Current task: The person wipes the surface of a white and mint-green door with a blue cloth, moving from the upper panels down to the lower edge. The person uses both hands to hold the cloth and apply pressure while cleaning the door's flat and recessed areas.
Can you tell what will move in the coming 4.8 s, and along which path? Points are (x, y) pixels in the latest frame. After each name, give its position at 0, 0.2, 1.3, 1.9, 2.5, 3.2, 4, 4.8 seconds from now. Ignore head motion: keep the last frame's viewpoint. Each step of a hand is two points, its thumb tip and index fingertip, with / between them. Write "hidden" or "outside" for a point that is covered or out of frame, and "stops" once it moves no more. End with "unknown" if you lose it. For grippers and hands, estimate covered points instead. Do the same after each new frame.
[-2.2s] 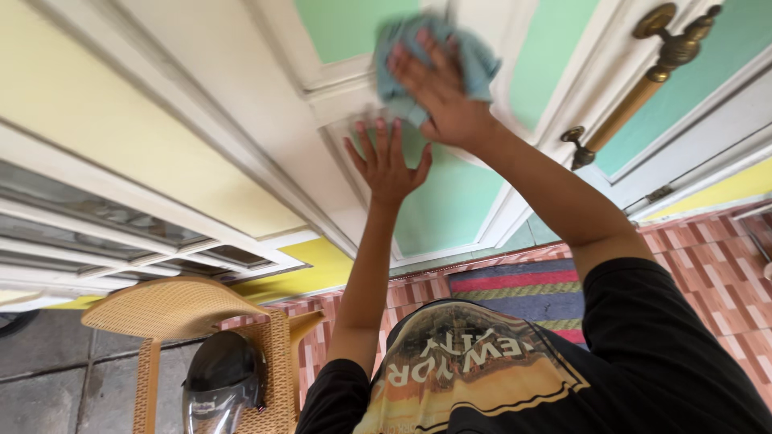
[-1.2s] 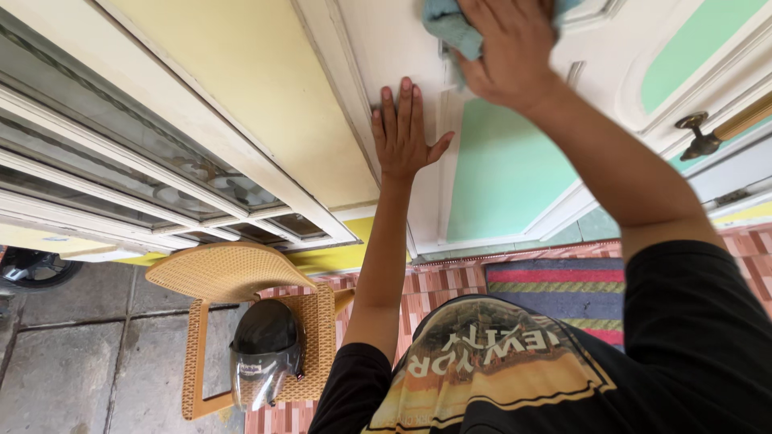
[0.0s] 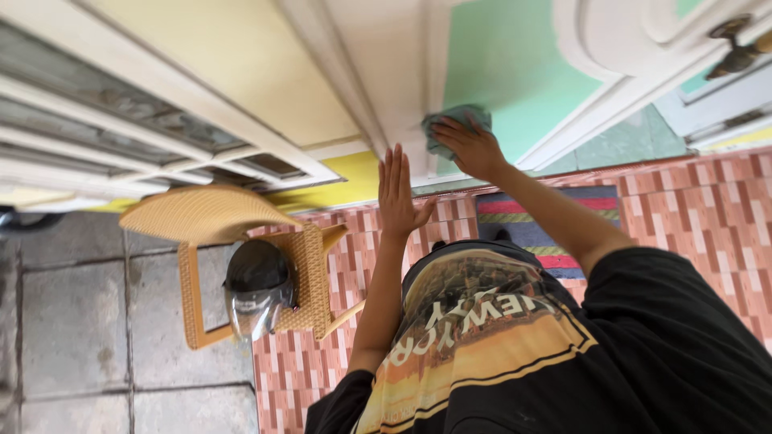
blue cloth: (456, 128) (497, 149) (601, 127) (599, 88) (642, 7) outside (580, 52) (577, 4)
left hand: (436, 192)/(404, 155) (444, 183)/(434, 158) (544, 127)/(541, 126) (616, 106)/(605, 100) (694, 24)/outside (675, 16)/outside (605, 61)/(621, 32) (637, 6)/outside
right hand: (457, 151)/(438, 132) (503, 139)/(495, 130) (629, 130)/(609, 125) (718, 128)/(698, 106) outside outside (732, 94)/(692, 96) (698, 70)/(652, 63)

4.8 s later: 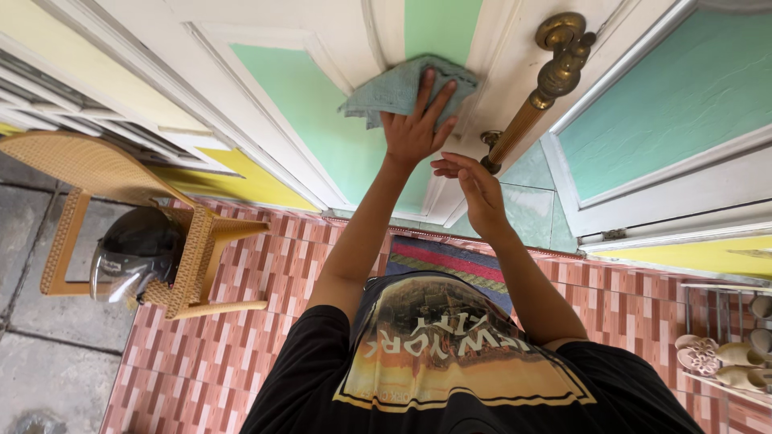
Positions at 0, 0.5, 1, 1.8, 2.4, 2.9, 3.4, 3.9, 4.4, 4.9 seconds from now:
blue cloth: (408, 90) (413, 46) outside outside (425, 17) outside (435, 49) outside (425, 42) (395, 178)
left hand: (455, 109)/(451, 78) (462, 55)/(447, 21) outside (404, 28)/outside (348, 8)/outside (351, 16)/outside unknown
right hand: (463, 170)/(444, 155) (473, 121)/(454, 106) (482, 83)/(461, 71) (411, 16)/outside (396, 35)/outside outside (399, 62)/(399, 17) outside (406, 46)/(416, 5) (404, 174)/(403, 148)

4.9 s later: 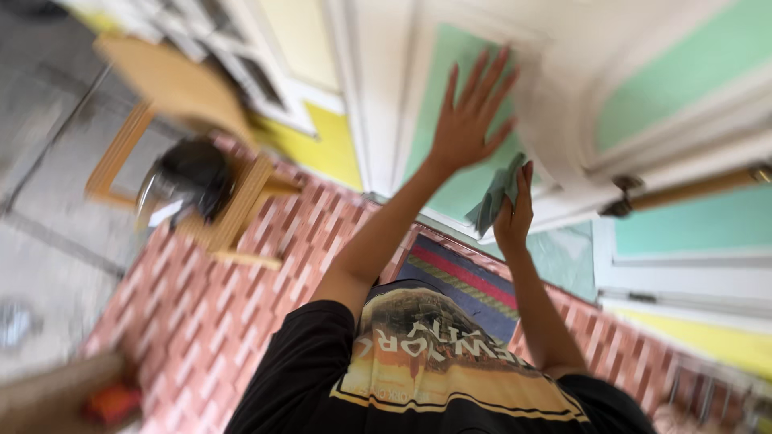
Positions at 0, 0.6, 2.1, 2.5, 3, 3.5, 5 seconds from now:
blue cloth: (498, 197) (349, 237) (460, 196) (369, 137) (417, 142) (427, 149) (382, 163)
left hand: (514, 115)/(516, 71) (334, 229)/(322, 222) (333, 172)/(320, 135) (340, 121)/(331, 86) (336, 118)/(320, 84) (338, 121)/(321, 87) (348, 159)/(332, 99)
right hand: (509, 195)/(517, 169) (380, 212)/(355, 213) (457, 217)/(481, 214) (334, 137)/(349, 110) (397, 121)/(404, 110) (401, 132)/(403, 126) (343, 151)/(335, 140)

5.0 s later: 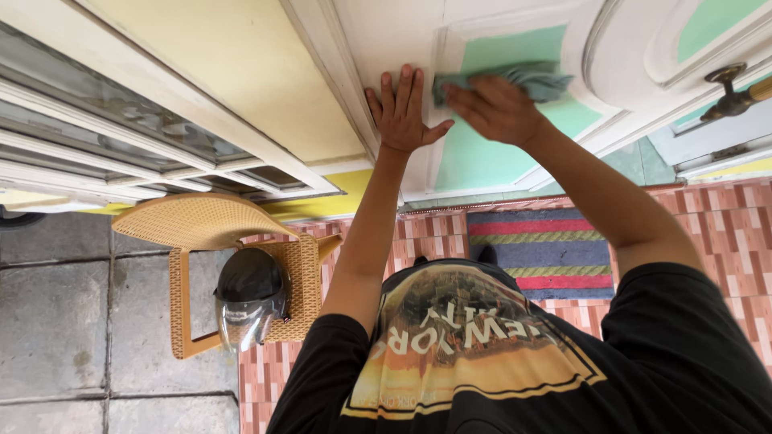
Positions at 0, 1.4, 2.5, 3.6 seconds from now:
blue cloth: (507, 84) (440, 75) (461, 104) (421, 117)
left hand: (450, 115)/(416, 68) (411, 163)/(366, 130) (412, 158)/(369, 125) (402, 142)/(368, 117)
right hand: (460, 99)/(452, 91) (395, 102)/(389, 95) (428, 123)/(424, 120) (400, 119)/(399, 119)

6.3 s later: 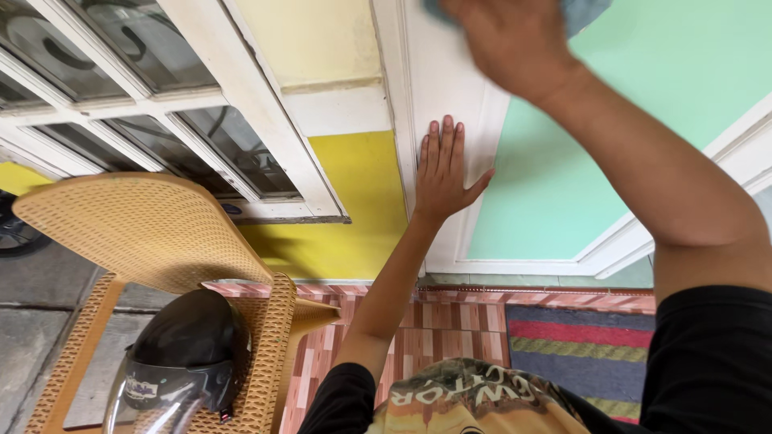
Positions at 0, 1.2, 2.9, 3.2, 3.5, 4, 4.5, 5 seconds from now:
blue cloth: hidden (623, 20) outside outside outside (676, 26) (702, 18) (669, 4)
left hand: (488, 168)/(457, 127) (501, 161)/(472, 133) (588, 15)/outside (570, 3)/outside (545, 23)/outside (530, 68)/(520, 26) (540, 77)/(525, 38) (533, 116)/(515, 85)

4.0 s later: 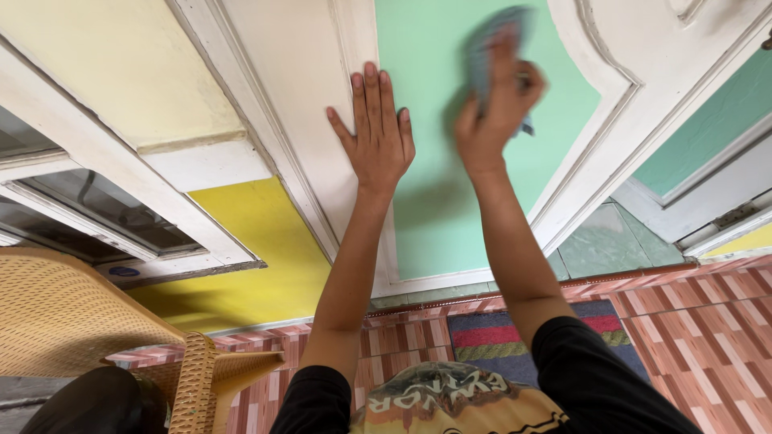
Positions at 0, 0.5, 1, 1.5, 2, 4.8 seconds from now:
blue cloth: (497, 66) (510, 61) (478, 53) (452, 75) (466, 100) hidden
left hand: (398, 108)/(378, 75) (408, 115)/(384, 85) (415, 148)/(391, 123) (415, 193)/(400, 170) (428, 217)/(398, 186) (514, 166)/(489, 121)
right hand: (477, 90)/(490, 38) (480, 76)/(494, 23) (454, 69)/(413, 55) (427, 99)/(394, 90) (429, 122)/(406, 119) unknown

